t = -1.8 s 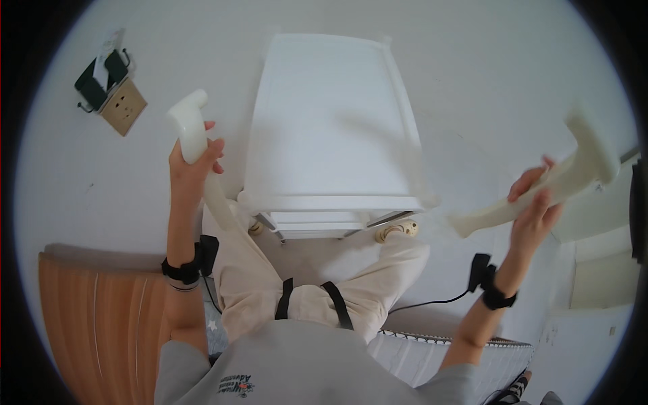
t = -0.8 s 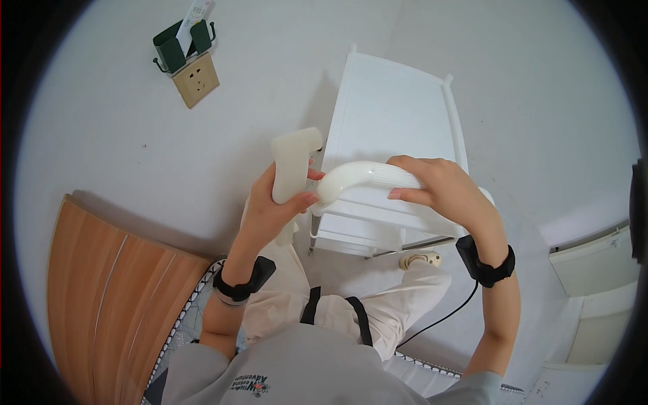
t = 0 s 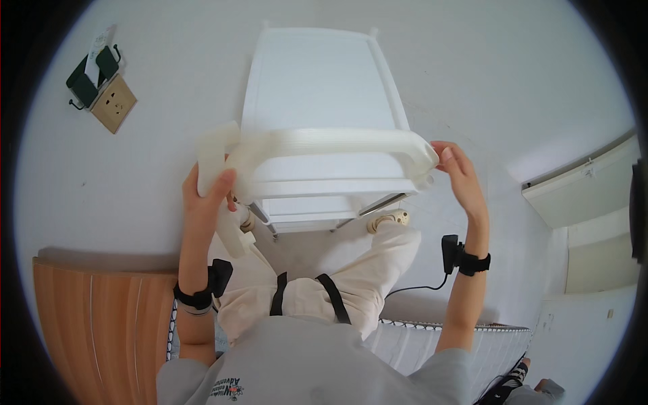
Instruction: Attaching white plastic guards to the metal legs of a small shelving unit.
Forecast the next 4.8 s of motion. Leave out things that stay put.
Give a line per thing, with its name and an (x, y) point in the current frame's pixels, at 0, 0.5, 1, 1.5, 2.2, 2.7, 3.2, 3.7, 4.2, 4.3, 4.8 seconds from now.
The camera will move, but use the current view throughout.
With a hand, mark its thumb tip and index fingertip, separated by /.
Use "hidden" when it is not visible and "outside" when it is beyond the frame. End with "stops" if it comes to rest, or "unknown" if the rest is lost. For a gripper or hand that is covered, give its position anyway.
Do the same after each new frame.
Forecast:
white three-tier shelving cart: (322, 106) (322, 106) (322, 106) (322, 106) (322, 106) (322, 103) (326, 106) (348, 103) (331, 99) (323, 96) (321, 101)
white curved plastic guard: (332, 141) (334, 139) (333, 142) (334, 146) (334, 150) (336, 150) (331, 149) (323, 124) (242, 111) (233, 114) (222, 129)
white curved plastic guard: (217, 192) (215, 197) (216, 197) (217, 194) (216, 189) (228, 198) (225, 188) (221, 125) (237, 181) (238, 193) (256, 228)
left hand: (232, 168)/(232, 161) (220, 169)/(223, 161) (221, 167)/(225, 160) (218, 171)/(221, 161) (244, 197)/(229, 175) (251, 209)/(238, 190) (249, 198)/(231, 171) (243, 131)/(232, 122) (245, 165)/(235, 157) (249, 182)/(240, 174) (269, 238)/(258, 215)
right hand: (442, 149)/(433, 142) (445, 159)/(437, 152) (454, 159)/(422, 151) (449, 163)/(420, 151) (456, 170)/(426, 155) (398, 200)/(399, 193) (396, 203)/(397, 200) (368, 215)/(372, 205) (286, 198)/(294, 182) (289, 197)/(294, 181) (413, 109)/(422, 105)

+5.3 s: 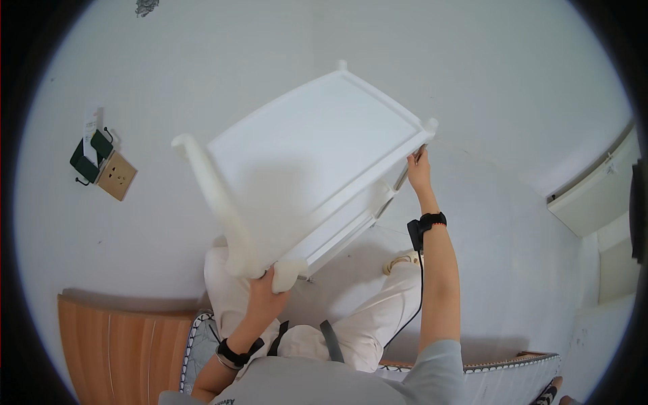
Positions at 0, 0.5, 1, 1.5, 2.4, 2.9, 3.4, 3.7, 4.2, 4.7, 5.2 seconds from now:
white three-tier shelving cart: (314, 162) (320, 155) (306, 179) (319, 188) (291, 171) stops
white curved plastic guard: (213, 197) (215, 142) (208, 123) (253, 95) (235, 91) stops
white curved plastic guard: (288, 274) (237, 224) hidden hidden (155, 248) (155, 261) (281, 215) (331, 191) (372, 194) stops
left hand: (286, 287)/(282, 265) (238, 234)/(232, 207) (215, 206)/(214, 186) (249, 170)/(245, 150) (137, 237)/(133, 222) (99, 277)/(95, 260) (239, 256)/(225, 227) (272, 270)/(263, 221) (327, 293)/(301, 238) (323, 294)/(296, 240) (319, 299)/(294, 242)
right hand: (409, 153)/(416, 148) (418, 216)/(424, 206) (370, 292)/(379, 284) (351, 312)/(361, 299) (388, 293)/(386, 287) (367, 192)/(337, 196) (392, 160)/(379, 166) (451, 139)/(444, 135) (452, 131)/(445, 128) (453, 128)/(437, 131) (454, 132)/(438, 135)

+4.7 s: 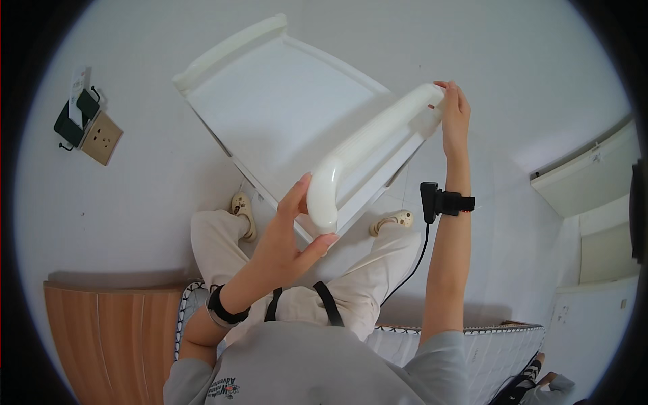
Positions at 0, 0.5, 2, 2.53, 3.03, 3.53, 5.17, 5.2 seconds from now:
white three-tier shelving cart: (292, 119) (292, 119) (292, 119) (306, 115) (305, 116) (308, 115) (259, 150) (262, 149)
white curved plastic guard: (229, 46) (229, 46) (229, 46) (237, 42) (236, 44) (238, 43) (195, 47) (199, 47)
white curved plastic guard: (373, 134) (373, 136) (385, 137) (382, 136) (380, 141) (384, 146) (411, 112) (411, 116)
left hand: (331, 236)/(305, 176) (327, 242)/(302, 179) (346, 239)/(355, 218) (346, 230)/(347, 213) (345, 231)/(350, 219) (343, 232)/(353, 222) (142, 339)/(136, 332) (139, 327)/(134, 320)
right hand: (453, 84)/(435, 87) (453, 89)/(436, 91) (459, 93)/(443, 94) (455, 93)/(440, 95) (450, 97)/(441, 101) (454, 103)/(440, 105) (367, 206)/(369, 218) (371, 208)/(369, 219)

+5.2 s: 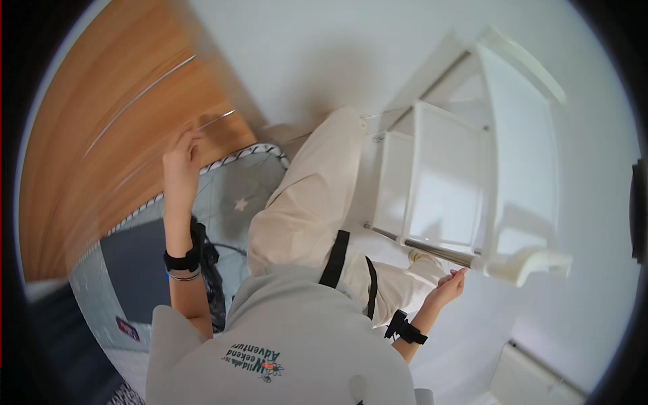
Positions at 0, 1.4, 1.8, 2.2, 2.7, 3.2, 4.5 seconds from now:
white three-tier shelving cart: (481, 172) (511, 174) (514, 168) (527, 180) (527, 195) (532, 197) (527, 191)
white curved plastic guard: (530, 64) (540, 81) (540, 80) (544, 98) (546, 118) (544, 114) (542, 132)
white curved plastic guard: (540, 261) (521, 256) (544, 258) (560, 262) (565, 264) (564, 263) (569, 261)
left hand: (200, 146)/(202, 134) (387, 206)/(402, 194) (411, 214)/(427, 204) (410, 178)/(423, 163) (417, 173)/(428, 161) (467, 147)/(477, 125) (475, 158)/(473, 149)
right hand: (463, 271)/(454, 276) (405, 239)/(417, 240) (447, 247)/(452, 249) (483, 263)/(487, 265) (478, 277)/(483, 281) (458, 249)/(455, 252) (453, 232)/(451, 239)

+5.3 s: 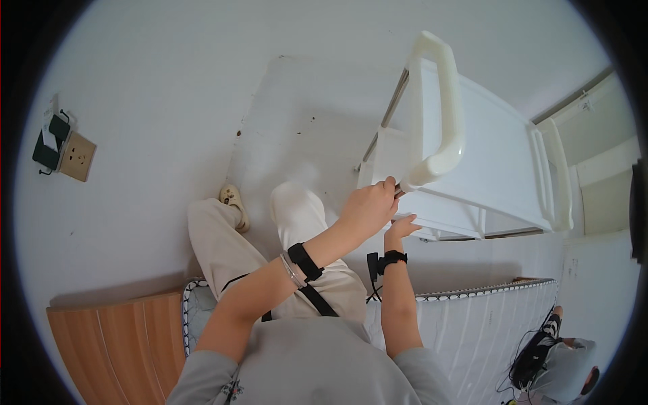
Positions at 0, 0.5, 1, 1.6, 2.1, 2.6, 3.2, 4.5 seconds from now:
white three-tier shelving cart: (471, 167) (452, 159) (441, 157) (452, 162) (445, 167) (446, 178) (447, 182) (336, 138)
white curved plastic guard: (451, 106) (474, 99) (496, 109) (529, 124) (505, 116) (500, 103) (470, 92) (348, 92)
white curved plastic guard: (561, 174) (567, 169) (565, 150) (565, 136) (552, 128) (563, 134) hidden hidden
left hand: (397, 204)/(390, 194) (226, 190)/(223, 177) (167, 190)/(167, 184) (162, 182)/(161, 176) (155, 184)/(155, 179) (157, 177)/(157, 173) (164, 170)/(165, 166) (158, 174)/(159, 172)
right hand: (417, 215)/(423, 225) (424, 219)/(429, 229) (435, 222)/(432, 216) (435, 238)/(439, 240) (388, 203)/(393, 181) (403, 211)/(407, 186) (417, 214)/(420, 190) (270, 189)/(275, 197)

